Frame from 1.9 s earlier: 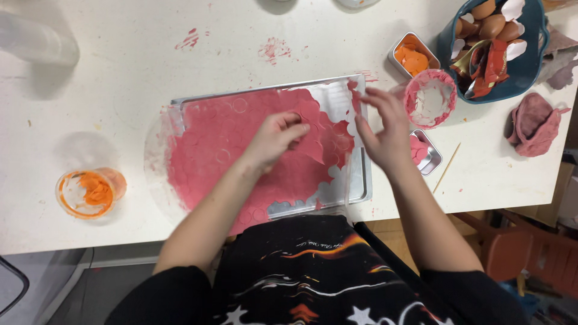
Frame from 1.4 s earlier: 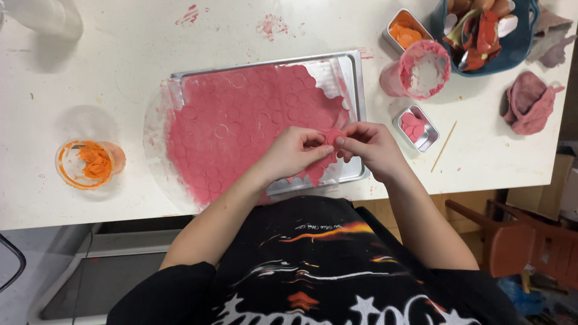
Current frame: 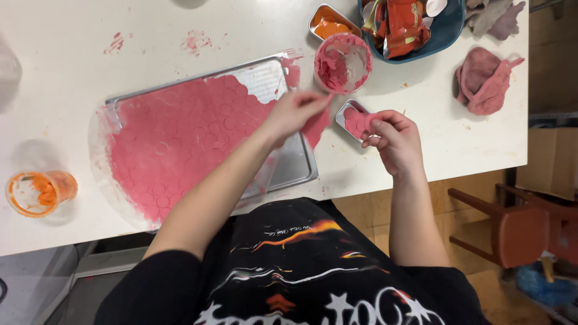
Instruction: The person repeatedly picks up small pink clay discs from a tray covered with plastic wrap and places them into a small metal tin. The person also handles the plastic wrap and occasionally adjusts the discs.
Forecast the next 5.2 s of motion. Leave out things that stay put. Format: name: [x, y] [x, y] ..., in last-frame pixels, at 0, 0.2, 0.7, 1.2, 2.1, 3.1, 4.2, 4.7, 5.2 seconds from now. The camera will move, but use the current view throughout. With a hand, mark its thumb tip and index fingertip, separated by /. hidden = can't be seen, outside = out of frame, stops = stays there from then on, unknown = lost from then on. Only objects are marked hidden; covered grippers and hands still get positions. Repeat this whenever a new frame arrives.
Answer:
large torn piece of pink clay: [315, 125] [329, 92] [331, 95] [340, 135] [307, 138] [348, 111] [367, 99] [354, 91] [355, 79]
left hand: [327, 102]/[328, 107] [331, 74]/[339, 71] [338, 78]/[342, 65] [360, 124]/[361, 124] [318, 122]/[320, 127] [356, 88]/[359, 90] [350, 81]/[340, 80] [353, 89]/[354, 76] [341, 78]/[341, 63]
right hand: [376, 121]/[374, 120] [377, 122]/[375, 120] [375, 115]/[371, 113] [373, 115]/[372, 113] [366, 119]/[366, 117] [364, 108]/[360, 108] [382, 100]/[378, 100] [367, 95]/[362, 96] [367, 83]/[361, 85]

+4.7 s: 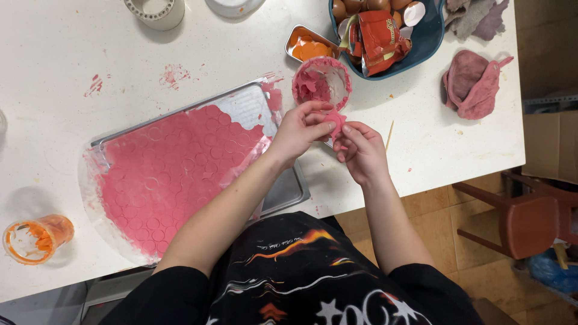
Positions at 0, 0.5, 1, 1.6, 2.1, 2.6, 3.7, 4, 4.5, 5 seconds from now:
large torn piece of pink clay: [333, 124] [334, 111] hidden hidden hidden hidden hidden hidden hidden hidden
small pink clay disc: hidden [320, 110] [318, 103] [324, 105] [307, 109] [318, 132] [338, 131] hidden hidden hidden
left hand: [331, 125]/[332, 109] [319, 113]/[318, 96] [314, 102]/[315, 92] [321, 107]/[319, 97] [304, 110]/[302, 100] [313, 132]/[313, 126] [308, 135]/[305, 121] [300, 138]/[300, 124] [293, 149]/[293, 138] [303, 150]/[301, 139]
right hand: [348, 127]/[342, 127] [346, 115]/[341, 116] [339, 100]/[343, 97] [329, 118]/[326, 117] [333, 106]/[340, 105] [341, 105]/[348, 96] [332, 131]/[336, 126] [323, 125]/[326, 117] [325, 127]/[325, 114] [322, 134]/[326, 133]

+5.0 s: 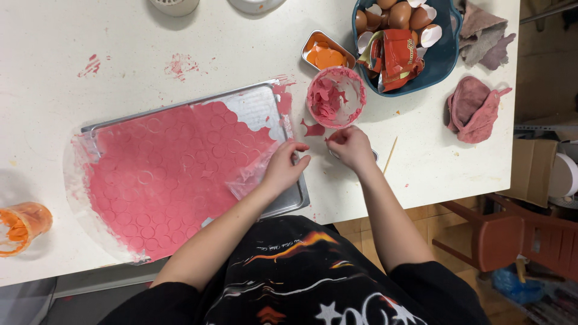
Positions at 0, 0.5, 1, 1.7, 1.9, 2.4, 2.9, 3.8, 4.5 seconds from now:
small pink clay scrap: [314, 130] [314, 130] [314, 130] [314, 130] [314, 130] [311, 130] [310, 148] [348, 120] hidden
left hand: [308, 159]/[306, 147] [307, 136]/[310, 123] [308, 135]/[310, 125] [300, 131]/[305, 114] [294, 133]/[300, 114] [290, 138]/[297, 121] [304, 147]/[307, 141] [295, 145]/[297, 135] [262, 149]/[263, 141]
right hand: [327, 144]/[331, 143] [359, 113]/[355, 103] [350, 126]/[351, 123] [320, 145]/[322, 128] [318, 142]/[321, 131] [320, 142]/[324, 136] [321, 151]/[317, 152] [354, 129]/[352, 126] [300, 134]/[300, 125]

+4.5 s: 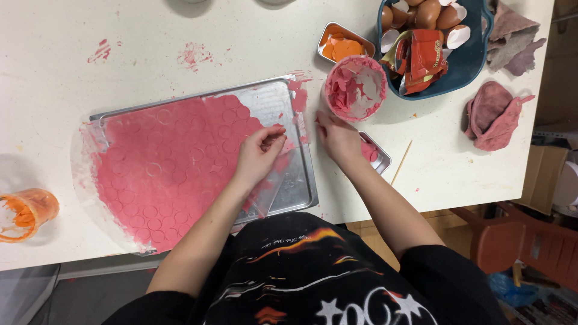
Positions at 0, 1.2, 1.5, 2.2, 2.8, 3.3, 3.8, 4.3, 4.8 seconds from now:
pink clay sheet on clear plastic wrap: [182, 168] [182, 168] [182, 168] [182, 168] [182, 168] [182, 168] [184, 155] [162, 162] [153, 167]
left hand: [282, 139]/[283, 131] [281, 141]/[281, 135] [283, 142]/[284, 136] [282, 143]/[284, 137] [271, 151]/[271, 140] [264, 172]/[252, 151] [287, 217]/[294, 200] [231, 179]/[234, 169] [83, 175]/[57, 166]
right hand: [319, 126]/[319, 117] [318, 125]/[322, 123] [319, 127]/[322, 123] [322, 137]/[320, 120] [325, 132]/[326, 127] [308, 149]/[309, 147] [290, 146]/[302, 133] [287, 156]/[286, 151] [272, 167]/[271, 155]

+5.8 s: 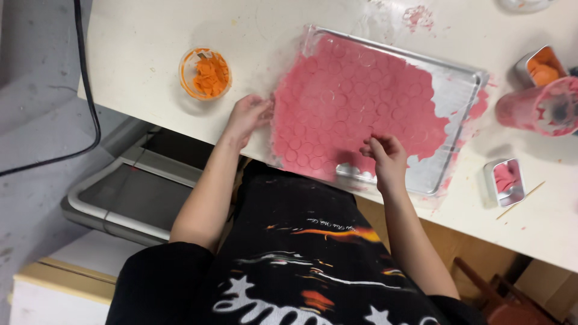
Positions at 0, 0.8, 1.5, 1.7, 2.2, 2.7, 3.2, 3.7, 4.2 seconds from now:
pink clay sheet on clear plastic wrap: [352, 107] [365, 112] [369, 109] [363, 110] [353, 108] [351, 106] [349, 104] [345, 101] [361, 114]
small pink clay disc: hidden hidden hidden hidden hidden hidden [314, 148] [329, 155] [390, 154]
left hand: [268, 102]/[267, 104] [269, 96]/[280, 102] [276, 133]/[279, 134] [275, 131]/[279, 133] [275, 127]/[277, 129] [277, 124]/[280, 127] [290, 123]/[292, 129] [297, 127]/[300, 132] [295, 128]/[297, 132]
right hand: [374, 140]/[373, 137] [338, 144]/[338, 141] [333, 149]/[331, 146] [320, 151]/[319, 147] [312, 148]/[311, 143] [296, 157]/[312, 138] [309, 155]/[320, 147] [328, 155]/[331, 156] [403, 150]/[388, 153]

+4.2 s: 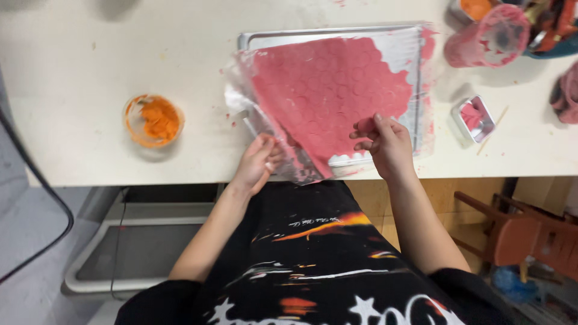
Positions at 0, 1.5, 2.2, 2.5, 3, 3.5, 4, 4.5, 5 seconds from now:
pink clay sheet on clear plastic wrap: [325, 101] [311, 94] [316, 94] [308, 93] [312, 117] [287, 88] [280, 94] [289, 100] [290, 103]
small pink clay disc: hidden hidden [273, 138] [272, 131] [321, 133] [437, 117] [452, 121] stops
left hand: [270, 138]/[273, 141] [242, 148]/[236, 143] [255, 138]/[250, 142] [249, 131]/[248, 132] [246, 148]/[246, 149] [223, 133]/[220, 136] [215, 139]/[214, 142] [225, 148]/[223, 154] [228, 152]/[225, 157]
right hand: [376, 117]/[364, 125] [455, 99]/[452, 99] [281, 144]/[281, 131] [274, 135]/[273, 136] [324, 131]/[322, 129] [448, 123]/[442, 120] [456, 123]/[461, 119] [459, 130]/[461, 132] [469, 118]/[473, 117]

